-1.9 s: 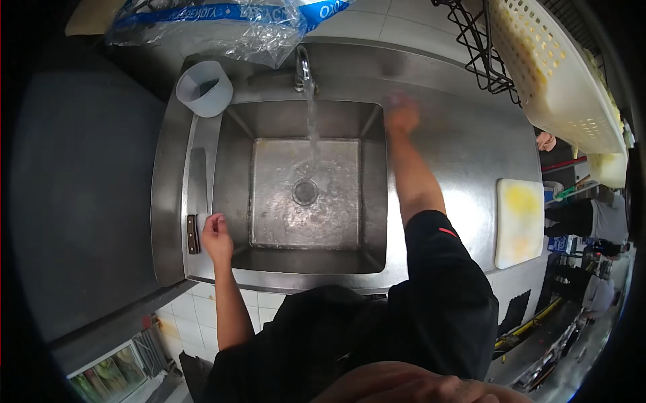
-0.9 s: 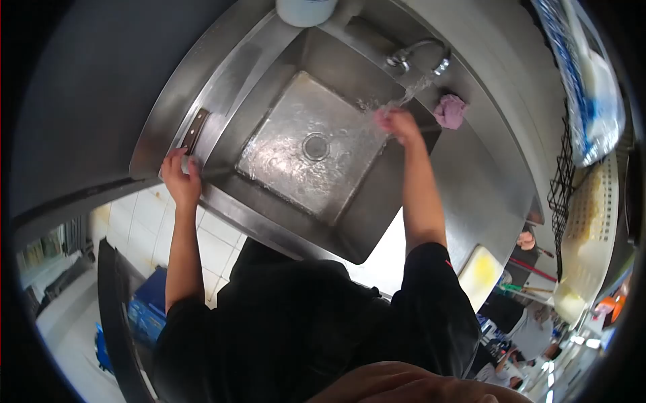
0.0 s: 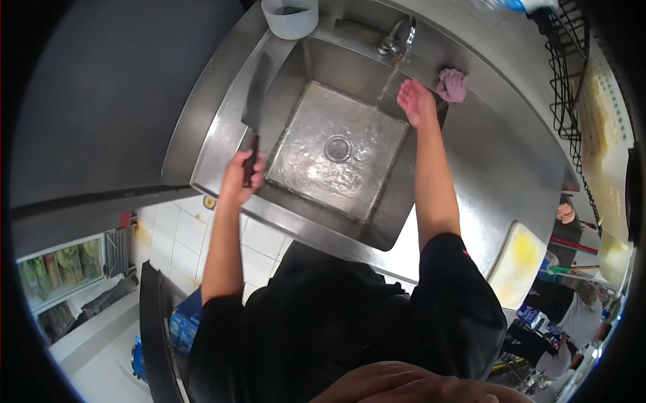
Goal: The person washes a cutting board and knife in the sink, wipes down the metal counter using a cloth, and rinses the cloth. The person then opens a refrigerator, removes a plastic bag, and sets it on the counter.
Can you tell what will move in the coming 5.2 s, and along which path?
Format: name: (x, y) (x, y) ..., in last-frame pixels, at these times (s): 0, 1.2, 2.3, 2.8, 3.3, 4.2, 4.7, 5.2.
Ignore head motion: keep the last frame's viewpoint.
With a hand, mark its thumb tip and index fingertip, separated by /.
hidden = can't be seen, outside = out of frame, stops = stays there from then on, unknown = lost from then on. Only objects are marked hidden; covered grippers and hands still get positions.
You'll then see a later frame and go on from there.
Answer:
kitchen knife with wooden handle: (253, 119) (519, 268) stops
left hand: (249, 150)/(259, 157) (293, 151)/(292, 144) (263, 106)/(258, 83) unknown
right hand: (413, 79)/(403, 83) (513, 269)/(519, 269) (366, 151)/(372, 149) (340, 154)/(340, 152) (337, 156)/(339, 155) (339, 153)/(340, 154) (340, 150)/(342, 151) (273, 181)/(272, 179)

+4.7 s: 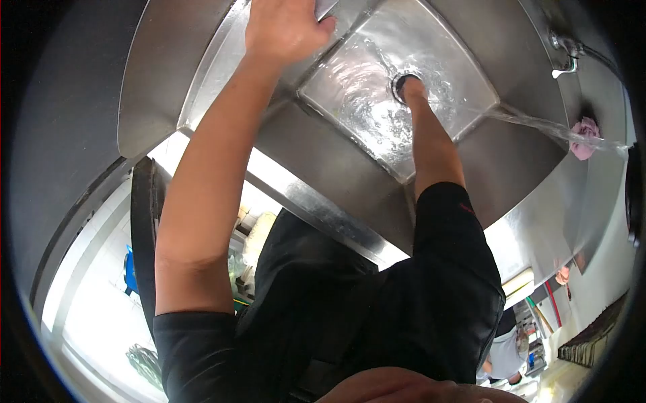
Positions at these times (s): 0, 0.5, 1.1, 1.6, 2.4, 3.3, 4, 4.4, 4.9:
left hand: (328, 14)/outside (329, 15)/outside (331, 16)/outside (329, 15)/outside (321, 14)/outside (453, 265)/(459, 245) (482, 224)/(486, 219) (505, 106)/(499, 103) (202, 163)/(202, 160)
right hand: (406, 84)/(406, 84) (302, 100)/(301, 97) (304, 122)/(304, 120) (390, 83)/(386, 86) (400, 136)/(400, 137) (491, 364)/(495, 359) (527, 260)/(526, 253) (558, 115)/(552, 98) (605, 113)/(582, 81)

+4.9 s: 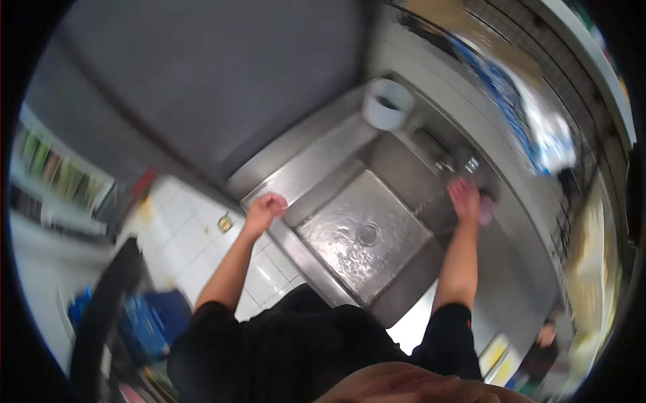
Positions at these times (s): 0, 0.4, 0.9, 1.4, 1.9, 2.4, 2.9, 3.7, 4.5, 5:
gray refrigerator door: hidden (160, 96) (160, 96) (160, 96) (141, 75) (97, 74) (97, 62) stops
left hand: (282, 206)/(283, 204) (153, 173)/(135, 158) (148, 232)/(143, 199) (123, 205)/(125, 200) (104, 128)/(104, 124) (77, 89)/(70, 93) (149, 52)/(157, 52) (138, 50)/(153, 47) (150, 50)/(156, 45) (149, 51)/(154, 46)
right hand: (473, 180)/(457, 177) (383, 262)/(386, 253) (182, 240)/(184, 232) (134, 148)/(139, 128) (118, 91)/(121, 76) (146, 26)/(156, 15) (157, 18)/(162, 16) (130, 46)/(136, 45) (126, 47)/(131, 50) (151, 23)/(158, 18)

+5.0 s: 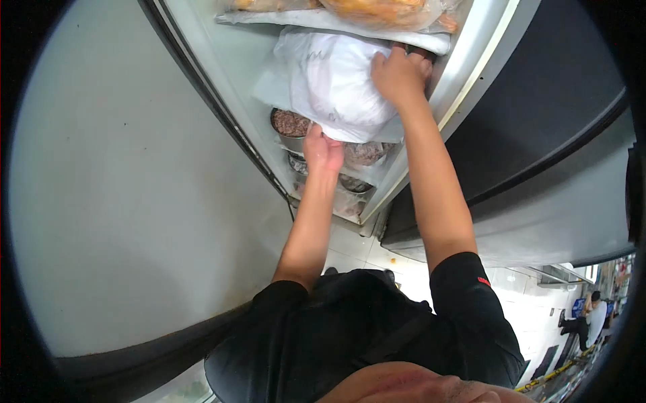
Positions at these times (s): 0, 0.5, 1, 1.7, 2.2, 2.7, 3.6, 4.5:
gray refrigerator door: (131, 191) (131, 191) (131, 191) (131, 191) (344, 269) hidden hidden hidden
filled white plastic bag: (345, 89) (325, 108) (306, 163) (416, 301) (468, 338) (449, 366) (519, 348) (610, 258)
left hand: (320, 123)/(321, 110) (288, 128)/(305, 113) (297, 179)/(309, 168) (392, 294)/(390, 292) (369, 287)/(364, 287) (468, 279)/(466, 277) (570, 269)/(566, 263) (602, 247)/(601, 248)
right hand: (375, 53)/(392, 45) (374, 73)/(388, 55) (349, 123)/(354, 121) (457, 304)/(457, 306) (467, 337)/(464, 338) (456, 372)/(452, 371) (521, 357)/(520, 357) unknown

